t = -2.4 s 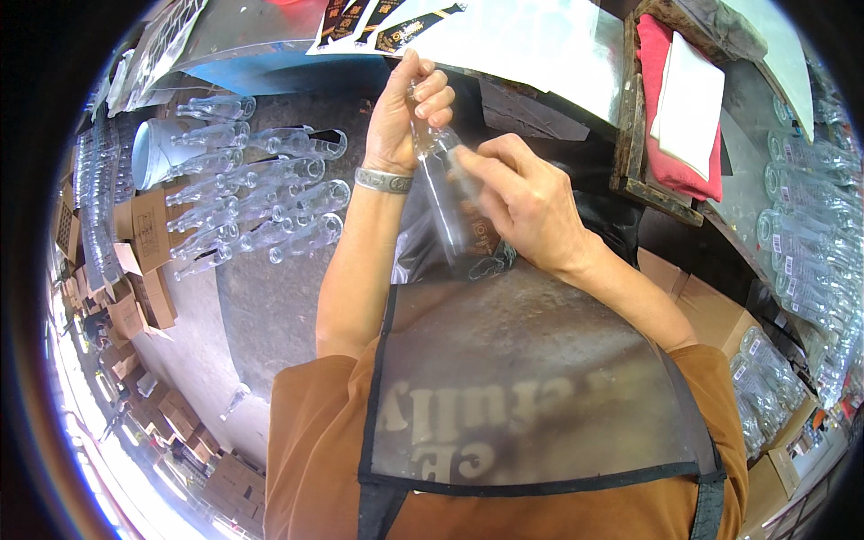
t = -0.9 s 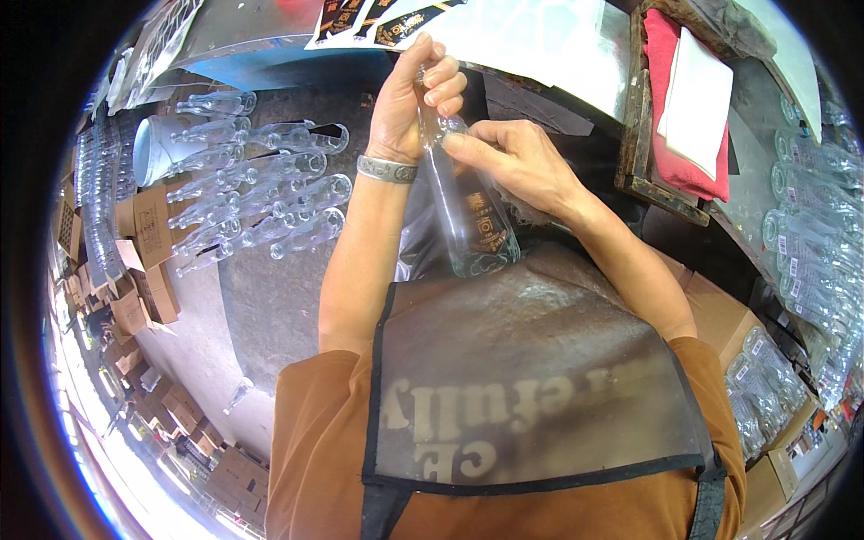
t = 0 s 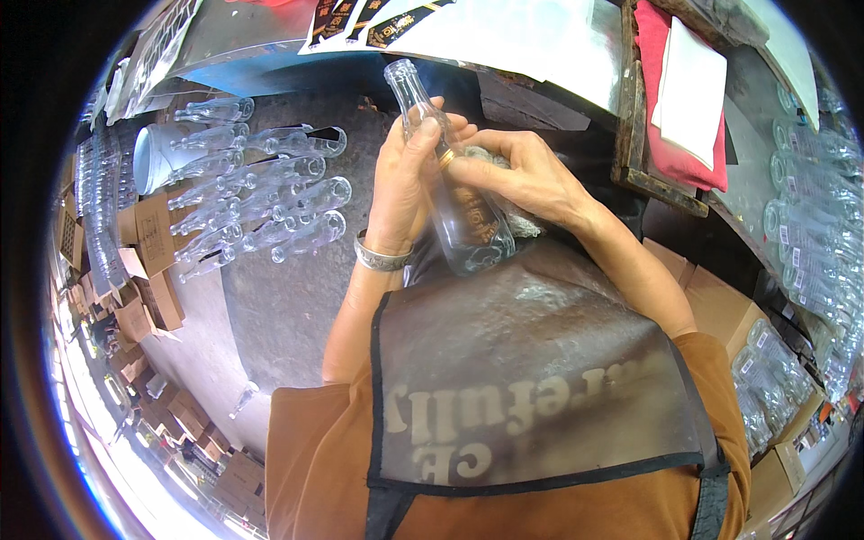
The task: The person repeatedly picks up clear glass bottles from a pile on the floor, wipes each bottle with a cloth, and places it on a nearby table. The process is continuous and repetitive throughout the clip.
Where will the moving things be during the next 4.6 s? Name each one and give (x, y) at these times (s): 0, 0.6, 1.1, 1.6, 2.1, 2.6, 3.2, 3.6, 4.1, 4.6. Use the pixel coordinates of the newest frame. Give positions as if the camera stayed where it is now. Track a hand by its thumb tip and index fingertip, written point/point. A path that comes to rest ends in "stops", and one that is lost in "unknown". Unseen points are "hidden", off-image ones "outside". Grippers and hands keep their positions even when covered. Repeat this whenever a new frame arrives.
grey wiping cloth: (510, 209) (475, 169) (494, 174) (495, 166) (469, 139) (511, 175) (520, 196) (522, 196) (520, 187) (489, 160)
left hand: (417, 111)/(441, 101) (431, 120)/(441, 106) (428, 119)/(445, 108) (424, 116)/(447, 107) (384, 110)/(449, 100) (393, 116)/(447, 102) (421, 127)/(435, 96) (416, 120)/(437, 94) (416, 123)/(437, 94) (409, 117)/(442, 97)
right hand: (451, 171)/(457, 163) (480, 194)/(456, 181) (504, 169)/(482, 136) (502, 160)/(476, 129) (491, 149)/(456, 120) (488, 117)/(481, 118) (440, 133)/(449, 118) (441, 129)/(449, 116) (440, 125)/(453, 116) (487, 140)/(476, 109)

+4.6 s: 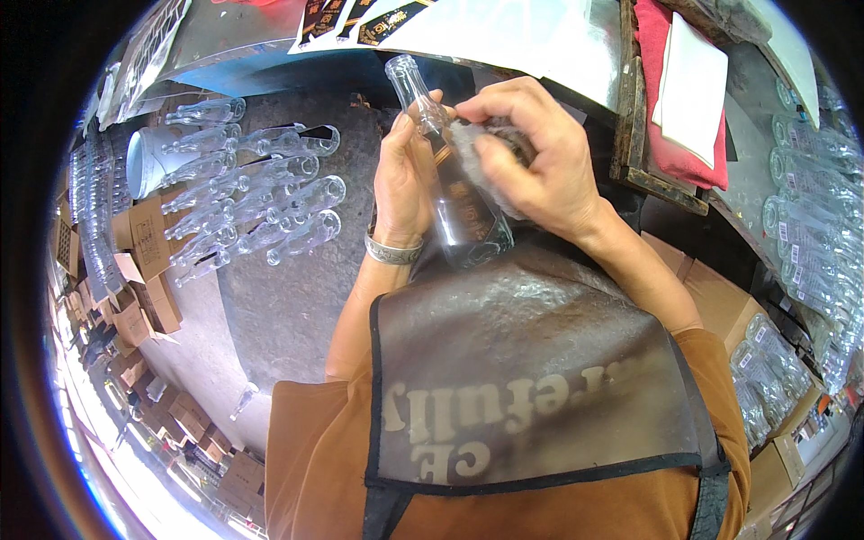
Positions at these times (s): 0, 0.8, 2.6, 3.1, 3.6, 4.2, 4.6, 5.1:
grey wiping cloth: (486, 159) (466, 143) (486, 138) (464, 135) (475, 134) (522, 159) (489, 184) (416, 169)
clear glass bottle with tie decal: (454, 175) (453, 178) (227, 272) (216, 267) (207, 270) stops
clear glass bottle with tie decal: (306, 235) (306, 235) (306, 235) (306, 235) (306, 235) (299, 260) (361, 231) (421, 216)
left hand: (402, 115)/(436, 94) (407, 117)/(437, 100) (215, 269)/(220, 276) (208, 267)/(212, 275) (215, 288)/(218, 290) (264, 272)/(256, 266) (239, 174)/(276, 122) (333, 95)/(403, 61)
right hand: (484, 139)/(472, 107) (479, 165)/(451, 136) (484, 109)/(469, 101) (461, 108)/(450, 102) (470, 107)/(456, 100) (518, 128)/(498, 119) (485, 149)/(453, 138) (453, 197)/(406, 186)

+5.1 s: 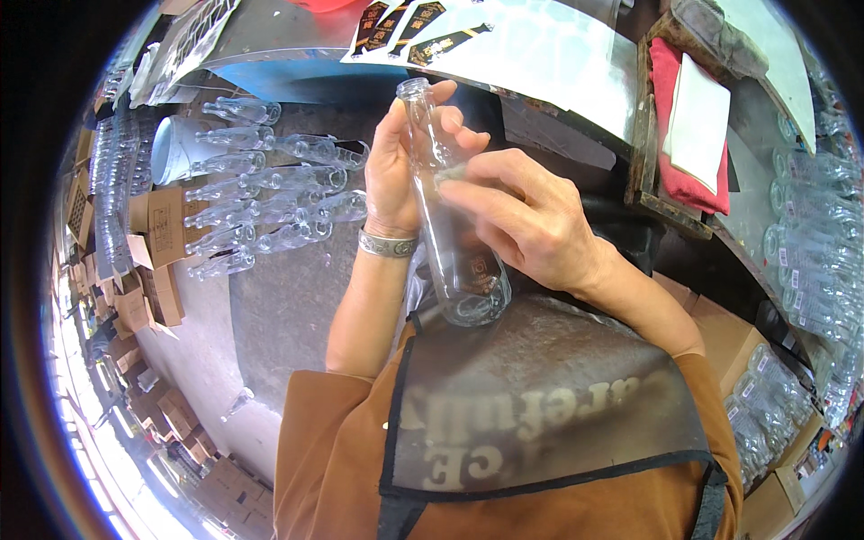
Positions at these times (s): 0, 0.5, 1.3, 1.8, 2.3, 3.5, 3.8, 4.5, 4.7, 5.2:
grey wiping cloth: (459, 175) (493, 215) (461, 182) (500, 204) (511, 185) (534, 200) (503, 203) (462, 177) (441, 167) (471, 194)
clear glass bottle with tie decal: (455, 223) (454, 224) (456, 223) (394, 226) (284, 282) (256, 263) stops
clear glass bottle with tie decal: (340, 208) (340, 208) (340, 208) (340, 208) (340, 208) (336, 202) (422, 220) (446, 219) stops
left hand: (388, 103)/(452, 83) (387, 105)/(446, 87) (396, 101)/(456, 89) (286, 150)/(331, 112) (257, 283)/(255, 284) (277, 197)/(279, 183) (322, 126)/(370, 109) (373, 101)/(420, 97) (375, 98)/(423, 95) (380, 98)/(428, 98)
right hand: (487, 206)/(452, 187) (500, 203)/(484, 179) (482, 224)/(455, 196) (517, 181)/(490, 164) (520, 151)/(497, 140) (539, 169)/(517, 160) (507, 172)/(482, 158) (483, 195)/(459, 172) (471, 201)/(443, 171) (481, 193)/(461, 169)

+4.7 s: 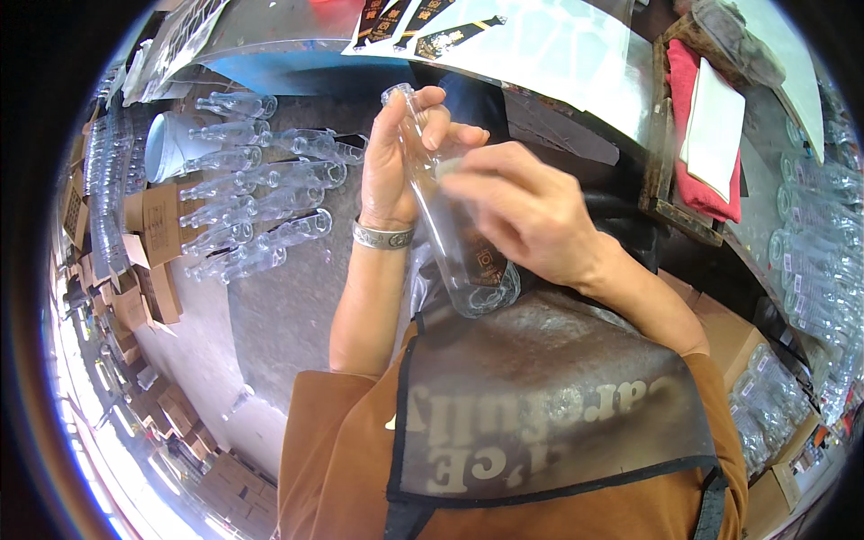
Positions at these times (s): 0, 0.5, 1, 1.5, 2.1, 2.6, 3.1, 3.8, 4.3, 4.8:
grey wiping cloth: (455, 170) (486, 199) (477, 181) (460, 184) (527, 216) (536, 216) (546, 208) (748, 286) (748, 268) (743, 276)
clear glass bottle with tie decal: (456, 220) (459, 219) (460, 218) (462, 217) (297, 274) (281, 264) hidden hidden hidden hidden
left hand: (382, 93)/(434, 92) (388, 93)/(439, 95) (389, 93)/(442, 98) (389, 94)/(440, 99) (248, 270)/(255, 267) (252, 270)/(252, 273) (184, 206)/(169, 204) unknown
right hand: (485, 206)/(458, 176) (496, 197)/(477, 173) (491, 208)/(474, 181) (494, 226)/(457, 215) (545, 185)/(512, 184) (549, 187)/(520, 184) (565, 221)/(546, 208) (749, 273)/(749, 256) (744, 260)/(748, 242) (745, 268)/(740, 248)

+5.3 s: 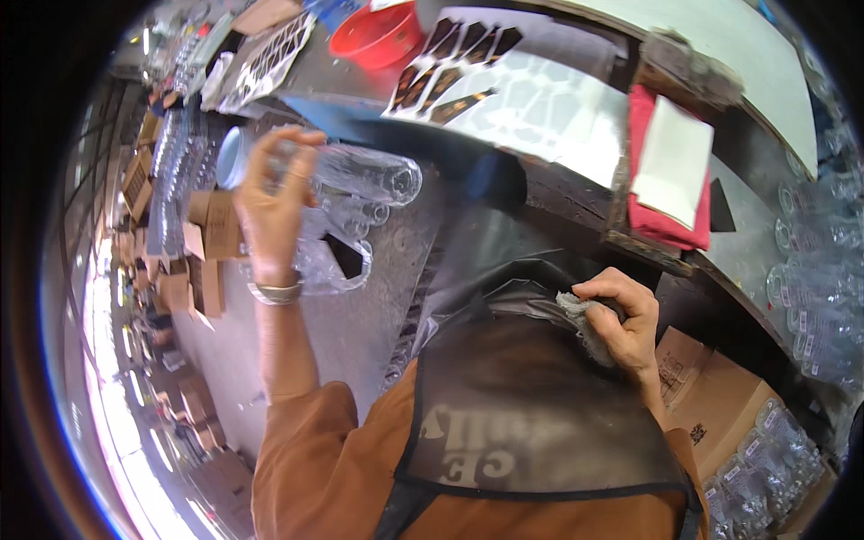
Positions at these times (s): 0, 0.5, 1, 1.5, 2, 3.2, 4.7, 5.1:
grey wiping cloth: (583, 321) (501, 304) (505, 296) (448, 237) (466, 257) (472, 254) (509, 279) (514, 280)
clear glass bottle with tie decal: (324, 254) (381, 279) (374, 289) (467, 283) (470, 285) (470, 282) (330, 284) (330, 284)
clear glass bottle with tie decal: (362, 173) (381, 232) (379, 232) (379, 232) (379, 232) (379, 232) (379, 232) (385, 244)
left hand: (313, 146)/(304, 128) (374, 224)/(362, 212) (292, 222)/(301, 212) (443, 152)/(461, 161) (456, 160)/(472, 173) (451, 163)/(467, 181) (364, 226)/(345, 224) (323, 206)/(339, 189)
right hand: (588, 308)/(577, 289) (500, 289)/(489, 276) (498, 271)/(495, 253) (467, 270)/(439, 255) (478, 276)/(460, 259) (484, 275)/(466, 253) (518, 254)/(503, 242) (514, 252)/(504, 241)

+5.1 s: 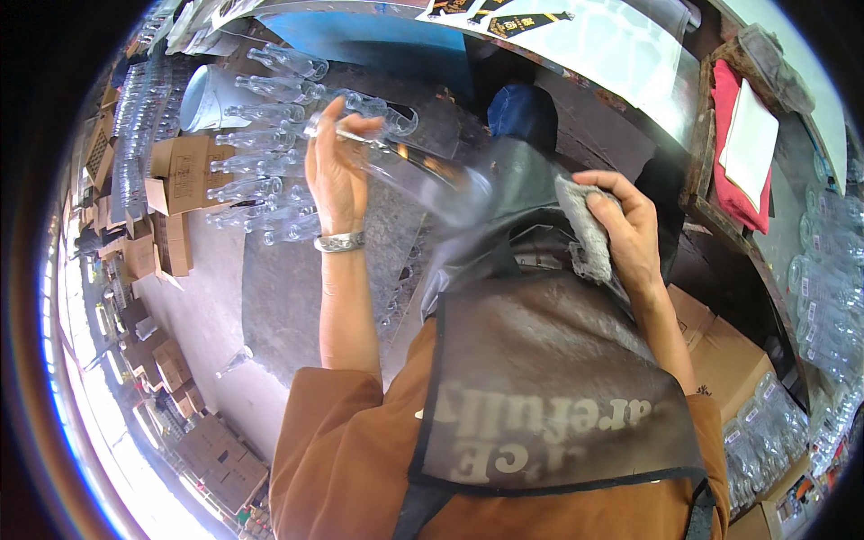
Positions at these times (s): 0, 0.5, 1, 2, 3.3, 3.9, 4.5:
grey wiping cloth: (585, 229) (516, 172) (547, 215) (546, 210) (604, 245) (635, 256) (649, 276)
clear glass bottle with tie decal: (421, 173) (507, 220) (512, 220) (514, 222) (371, 162) hidden hidden
clear glass bottle with small label: hidden hidden hidden hidden hidden (847, 306) (833, 290)
left hand: (329, 123)/(350, 104) (460, 96)/(506, 93) (469, 94)/(518, 93) (482, 94)/(526, 99) (353, 145)/(349, 143) (779, 142)/(811, 113) unknown
right hand: (589, 198)/(574, 182) (538, 207)/(518, 187) (559, 202)/(539, 178) (564, 206)/(547, 183) (620, 214)/(604, 197) (648, 243)/(640, 223) (662, 265)/(655, 245)

